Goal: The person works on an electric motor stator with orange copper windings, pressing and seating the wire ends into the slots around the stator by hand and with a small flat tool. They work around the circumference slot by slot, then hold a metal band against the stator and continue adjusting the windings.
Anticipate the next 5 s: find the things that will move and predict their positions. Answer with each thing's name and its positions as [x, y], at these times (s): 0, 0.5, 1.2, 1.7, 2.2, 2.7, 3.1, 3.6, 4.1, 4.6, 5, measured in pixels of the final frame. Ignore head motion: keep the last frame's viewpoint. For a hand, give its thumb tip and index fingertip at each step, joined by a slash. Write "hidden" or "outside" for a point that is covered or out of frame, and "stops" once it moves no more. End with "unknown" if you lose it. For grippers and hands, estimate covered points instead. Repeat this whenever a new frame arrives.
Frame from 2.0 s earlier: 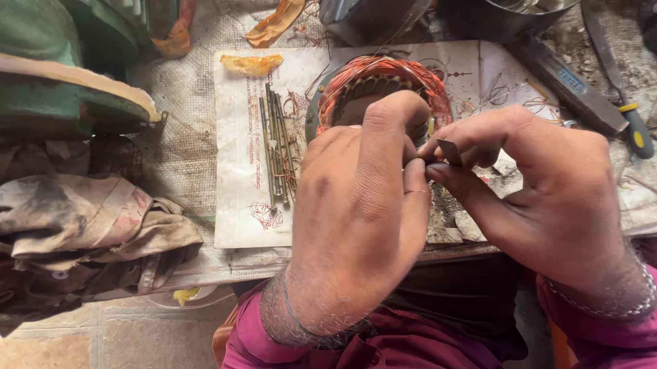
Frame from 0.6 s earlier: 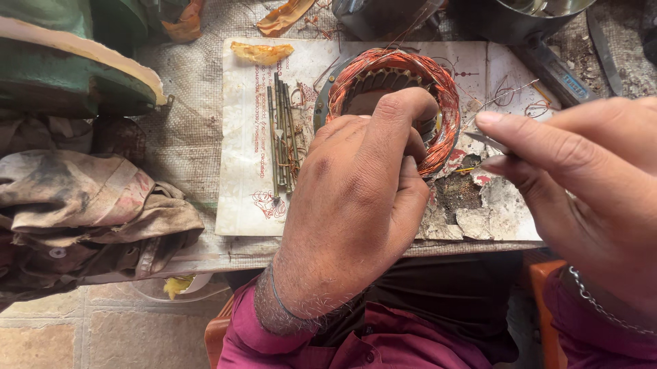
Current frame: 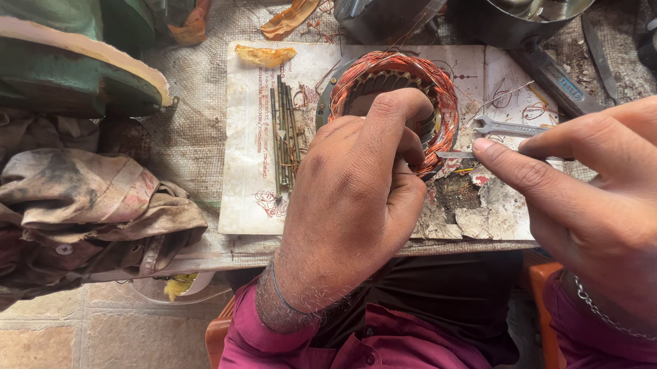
small flat metal blade tool: [483, 156] [478, 161] [487, 155] [489, 155] [488, 156] [499, 157] [499, 158] [499, 158] [469, 156] [470, 161] [476, 165]
left hand: [404, 167]/[427, 105] [405, 168]/[422, 108] [412, 171]/[425, 116] [426, 163]/[435, 117] [429, 154]/[438, 129] [433, 160]/[446, 135] [431, 168]/[442, 142] [427, 176]/[444, 146] [434, 181]/[449, 145] [435, 172]/[445, 141] [431, 178]/[437, 151]
right hand: [546, 173]/[482, 145] [538, 184]/[466, 154] [550, 171]/[476, 144] [540, 173]/[475, 147] [540, 182]/[476, 146] [523, 177]/[465, 144] [526, 177]/[470, 147] [512, 183]/[468, 155] [498, 180]/[490, 155] [462, 163]/[463, 142] [456, 160]/[454, 140]

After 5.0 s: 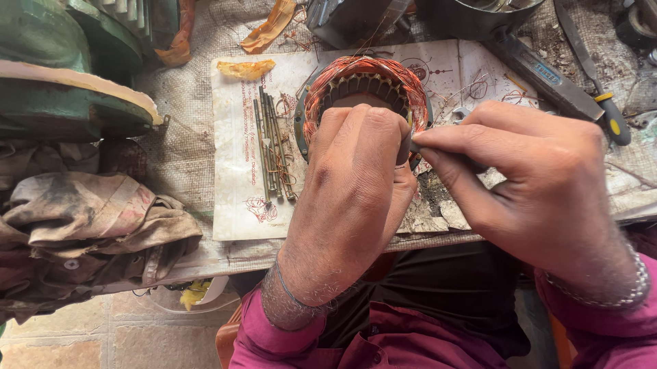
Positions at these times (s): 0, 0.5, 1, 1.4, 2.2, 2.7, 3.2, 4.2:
small flat metal blade tool: [441, 154] [452, 162] [456, 161] [459, 163] [458, 164] [459, 159] [457, 167] [398, 143]
left hand: [402, 170]/[399, 143] [403, 174]/[397, 152] [405, 174]/[400, 148] [408, 177]/[403, 149] [413, 181]/[408, 148] [415, 184]/[414, 149] [406, 184]/[406, 152] [257, 154]/[246, 126]
right hand: [423, 151]/[418, 132] [426, 159]/[424, 137] [434, 163]/[432, 144] [428, 164]/[426, 143] [433, 165]/[428, 144] [436, 165]/[430, 145] [434, 172]/[423, 143] [434, 164]/[413, 130]

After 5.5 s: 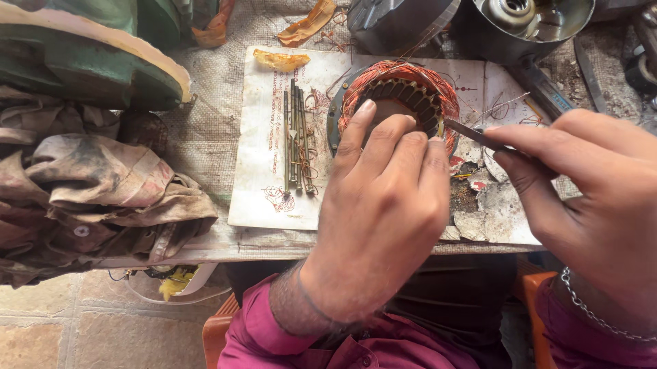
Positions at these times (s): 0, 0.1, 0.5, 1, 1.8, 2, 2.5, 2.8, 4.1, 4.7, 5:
small flat metal blade tool: [485, 139] [484, 140] [475, 136] [445, 120] [444, 120] [443, 121] [446, 137] [459, 140] [458, 152] [586, 138] [460, 147]
left hand: [434, 170]/[434, 144] [435, 164]/[429, 152] [437, 167]/[429, 162] [432, 170]/[424, 168] [426, 173]/[419, 175] [425, 168]/[417, 176] [430, 162]/[418, 174] [432, 183]/[433, 146] [447, 167]/[448, 128] [442, 167]/[447, 144] [438, 185]/[441, 154]
right hand: [503, 153]/[495, 124] [499, 160]/[493, 128] [487, 157]/[477, 117] [468, 134]/[453, 108] [466, 126]/[455, 105] [467, 133]/[456, 115] [468, 144]/[460, 122] [476, 145]/[479, 122] [474, 163]/[473, 140] [588, 148]/[591, 134] [480, 151]/[482, 136]

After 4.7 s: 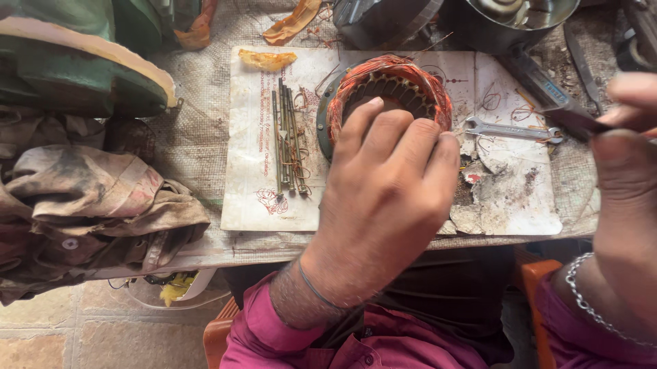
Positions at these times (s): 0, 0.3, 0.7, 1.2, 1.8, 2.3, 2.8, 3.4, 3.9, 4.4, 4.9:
small flat metal blade tool: [583, 125] [455, 140] [481, 144] [456, 131] [450, 131] [441, 141] [449, 134] [447, 136] [450, 135] [484, 104] [483, 100]
left hand: [437, 162]/[442, 138] [434, 180]/[435, 148] [419, 171]/[415, 169] [419, 174]/[412, 177] [418, 176]/[411, 178] [424, 175]/[421, 173] [421, 177]/[417, 177] [425, 179]/[419, 179] [428, 179]/[424, 173] [517, 296]/[535, 290] [474, 325]/[494, 326]
right hand: [586, 135]/[588, 121] [475, 144]/[477, 128] [464, 143]/[458, 119] [474, 128]/[456, 114] [490, 125]/[457, 116] [482, 134]/[450, 126] [481, 125]/[459, 116] [491, 126]/[459, 126] [489, 131]/[461, 127] [509, 102]/[498, 99] [513, 110]/[499, 106]

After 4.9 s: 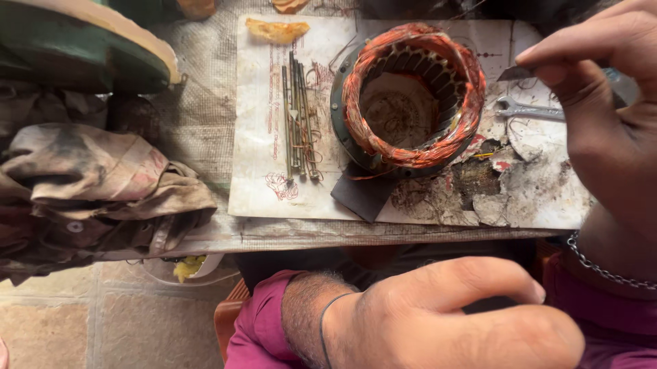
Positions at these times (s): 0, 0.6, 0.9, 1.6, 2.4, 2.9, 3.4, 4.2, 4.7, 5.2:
small flat metal blade tool: [519, 73] [513, 74] [514, 75] [515, 76] [515, 78] hidden hidden [530, 72] [479, 124] [477, 128]
left hand: [497, 330]/[521, 332] [497, 322]/[531, 319] [513, 345]/[547, 342] [509, 342]/[541, 344] [497, 337]/[542, 343] [528, 360]/[584, 342] [516, 323]/[565, 317] [459, 193]/[446, 148] [455, 172]/[453, 148] [438, 172]/[451, 147]

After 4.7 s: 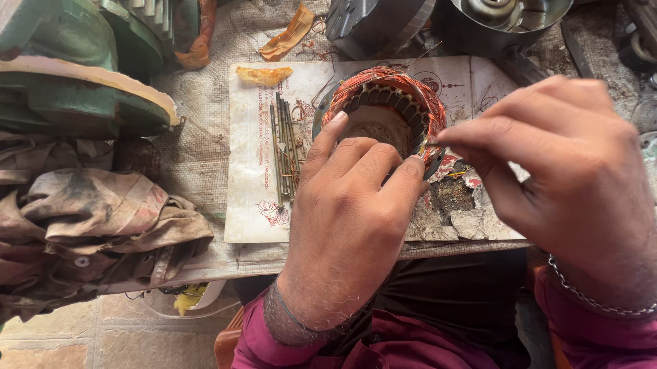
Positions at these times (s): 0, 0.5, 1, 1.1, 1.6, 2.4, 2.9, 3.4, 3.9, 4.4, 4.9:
small flat metal blade tool: [439, 144] [438, 147] [440, 131] [428, 155] [437, 145] [426, 150] [447, 144] [446, 150] [445, 143] [444, 136] [431, 138]
left hand: [421, 188]/[417, 166] [406, 188]/[415, 165] [413, 184]/[418, 163] [413, 187]/[419, 162] [415, 185]/[419, 165] [427, 190]/[413, 169] [427, 193]/[410, 177] [427, 193]/[406, 178] [428, 191]/[406, 179] [424, 190]/[411, 173] [422, 191]/[416, 168]
right hand: [457, 148]/[449, 133] [459, 151]/[455, 137] [458, 154]/[445, 138] [458, 155]/[447, 140] [457, 159]/[447, 140] [453, 148]/[447, 137] [452, 153]/[452, 136] [451, 164]/[452, 140] [457, 163]/[460, 145] [456, 154]/[456, 131] [446, 148]/[442, 130]

